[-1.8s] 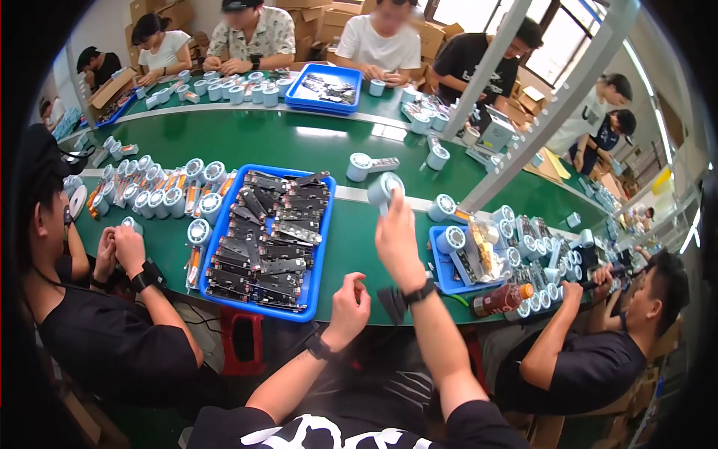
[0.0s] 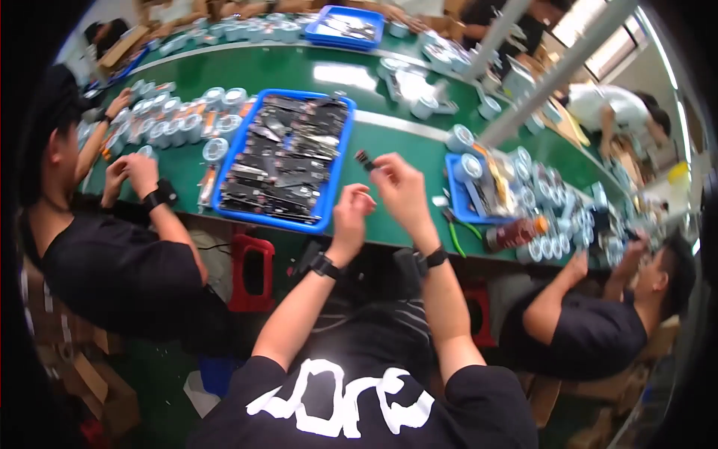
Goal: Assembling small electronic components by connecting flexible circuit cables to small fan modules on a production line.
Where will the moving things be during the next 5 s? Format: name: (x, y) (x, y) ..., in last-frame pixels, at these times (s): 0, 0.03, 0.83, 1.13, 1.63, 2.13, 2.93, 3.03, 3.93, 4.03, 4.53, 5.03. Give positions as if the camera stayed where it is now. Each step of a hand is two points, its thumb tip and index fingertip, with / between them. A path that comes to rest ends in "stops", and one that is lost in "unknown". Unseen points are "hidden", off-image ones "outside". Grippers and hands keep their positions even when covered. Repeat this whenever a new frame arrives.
light blue handheld fan with orange battery: (463, 140) (463, 140) (463, 140) (463, 140) (463, 140) (456, 115) (406, 174) stops
narrow black circuit board: (367, 162) (368, 175) (380, 220) (381, 214) (378, 220) (388, 217) (374, 202) (376, 202) (377, 210) (375, 208) (375, 200) (381, 200)
left hand: (365, 193)/(367, 195) (368, 194)/(370, 197) (379, 208)/(375, 217) (377, 205)/(372, 215) (376, 210)/(372, 218) (386, 206)/(381, 215) (371, 202)/(373, 195) (376, 205)/(375, 193) (384, 213)/(378, 198) (383, 210)/(377, 196) (378, 206)/(376, 193) (378, 202)/(383, 191)
right hand: (378, 169)/(381, 164) (380, 181)/(383, 175) (575, 436)/outside (574, 417)/outside (451, 163)/(448, 154) (463, 123)/(459, 109) (439, 178)/(437, 194) (428, 197)/(430, 207) (405, 208)/(405, 199) (401, 207)/(402, 198) (407, 201)/(412, 192) (394, 201)/(395, 191)

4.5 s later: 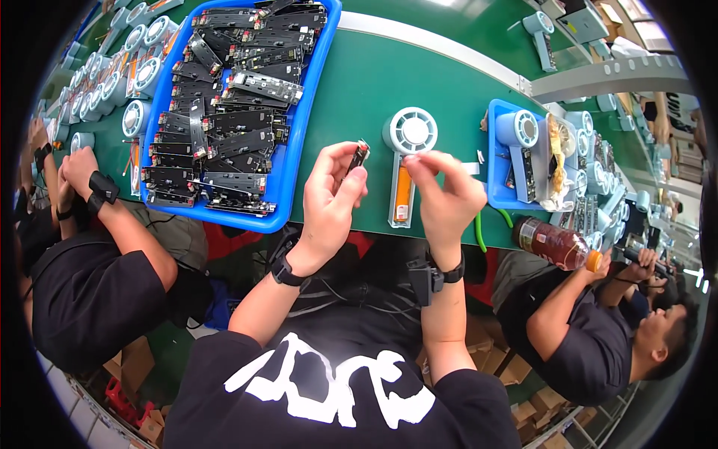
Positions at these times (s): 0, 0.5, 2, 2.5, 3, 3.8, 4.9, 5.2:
narrow black circuit board: (358, 158) (367, 162) (363, 165) (368, 166) (370, 163) (374, 167) (449, 165) (466, 188)
left hand: (362, 171)/(360, 144) (360, 172)/(371, 142) (365, 174)/(369, 144) (369, 177)/(374, 150) (367, 176)/(381, 153) (373, 176)/(386, 153) (409, 197)/(421, 174) (327, 72)/(337, 26)
right hand: (411, 160)/(421, 149) (389, 164)/(391, 153) (382, 159)/(388, 157) (382, 161)/(388, 160) (386, 163)/(395, 159) (388, 165)/(393, 158) (445, 176)/(451, 132) (453, 202)/(466, 155)

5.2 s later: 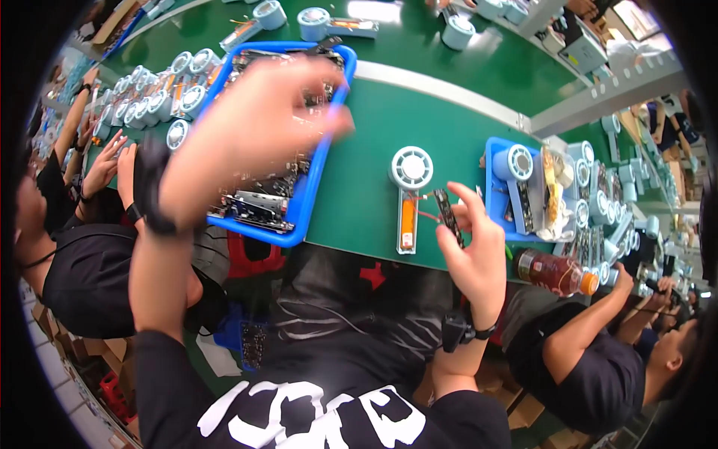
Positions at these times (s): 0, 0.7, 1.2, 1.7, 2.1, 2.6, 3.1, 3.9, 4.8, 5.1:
narrow black circuit board: (448, 216) (441, 227) (436, 227) (438, 217) (411, 235) (434, 227) (439, 212) (442, 213) (431, 217) (427, 216)
light blue fan with loose wires: (260, 21) outside (463, 119) (453, 84) (442, 98) (436, 119) stops
left hand: (321, 120)/(328, 81) outside (457, 123)/(455, 95) (402, 117)/(399, 103) (411, 117)/(410, 96) (390, 188)/(391, 170) (401, 211)/(403, 197) (408, 210)/(411, 200) stops
right hand: (437, 229)/(446, 186) (438, 240)/(447, 198) (432, 241)/(442, 200) (427, 236)/(439, 202) (410, 248)/(420, 219) (430, 233)/(440, 206) (440, 226)/(442, 200) (448, 221)/(443, 192) (432, 227)/(428, 201) (425, 227)/(427, 201)

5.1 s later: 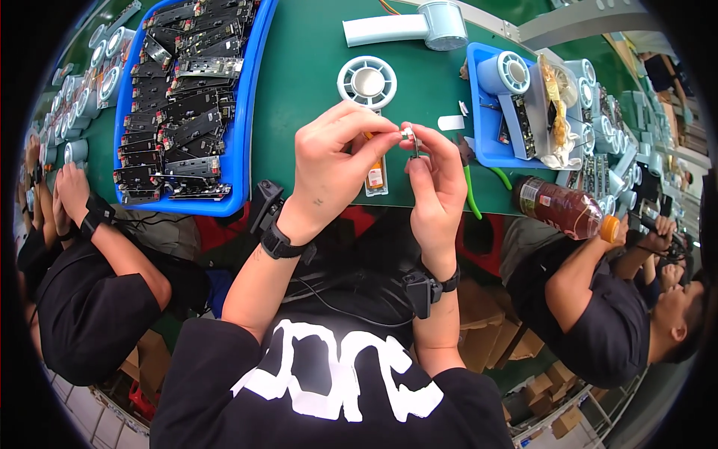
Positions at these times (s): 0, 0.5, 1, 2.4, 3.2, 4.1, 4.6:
narrow black circuit board: (414, 146) (415, 145) (414, 143) (416, 139) (406, 139) (424, 128) (416, 142)
left hand: (391, 137)/(390, 130) (393, 141)/(393, 135) (393, 142)/(394, 135) (399, 137)/(399, 131) (391, 138)/(391, 132) (375, 131)/(380, 120) (385, 139)/(390, 130)
right hand: (411, 159)/(412, 126) (411, 156)/(416, 133) (411, 156)/(414, 136) (413, 152)/(415, 133) (408, 151)/(401, 131) (419, 143)/(426, 110) (406, 165)/(415, 129)

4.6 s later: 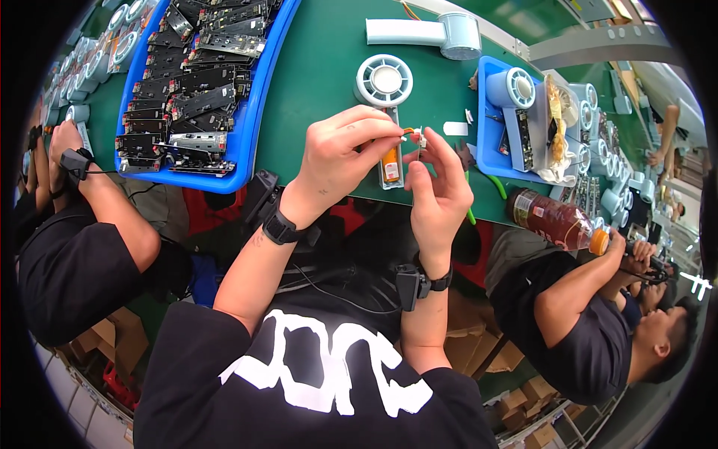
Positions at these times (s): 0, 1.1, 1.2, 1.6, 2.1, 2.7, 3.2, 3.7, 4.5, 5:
narrow black circuit board: (422, 143) (414, 148) (414, 148) (416, 149) (430, 156) (427, 175) (431, 178) (429, 161) (425, 132) (418, 119)
left hand: (393, 136)/(399, 128) (395, 139)/(398, 132) (394, 139)/(398, 132) (398, 143)/(403, 131) (401, 147)/(404, 138) (409, 139)/(415, 131) (431, 148)/(432, 140) (439, 111)/(439, 98) (391, 135)/(396, 122) (398, 119)/(391, 110)
right hand: (409, 163)/(422, 130) (407, 163)/(415, 135) (407, 163)/(415, 135) (418, 164)/(418, 136) (454, 165)/(454, 134) (409, 283)/(429, 259) (448, 266)/(494, 242) (445, 105)/(455, 79) (419, 150)/(434, 129) (409, 126)/(422, 111)

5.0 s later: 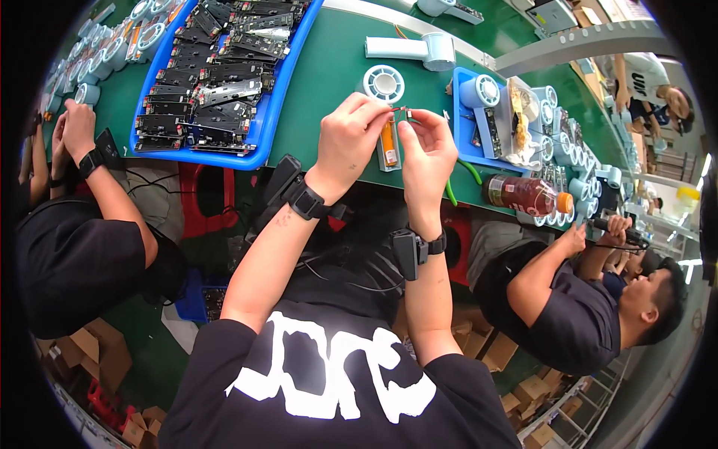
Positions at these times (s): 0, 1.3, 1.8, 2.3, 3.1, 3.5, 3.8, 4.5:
light blue handheld fan with orange battery: (383, 92) (383, 92) (383, 92) (381, 91) (385, 85) outside outside outside
narrow black circuit board: (407, 117) (403, 128) (395, 122) (388, 124) (397, 118) hidden hidden hidden
light blue handheld fan with orange battery: hidden hidden hidden hidden outside outside outside (357, 8)
left hand: (392, 117)/(386, 110) (384, 117)/(387, 111) (382, 114)/(382, 103) (361, 113)/(365, 108) (358, 119)/(365, 115) (370, 117)/(376, 112) (369, 117)/(373, 112) (375, 116)/(379, 113)
right hand: (400, 122)/(410, 111) (400, 128)/(410, 118) (394, 127)/(401, 114) (381, 126)/(390, 111) (383, 120)/(406, 102) outside outside (389, 27)/(388, 14)

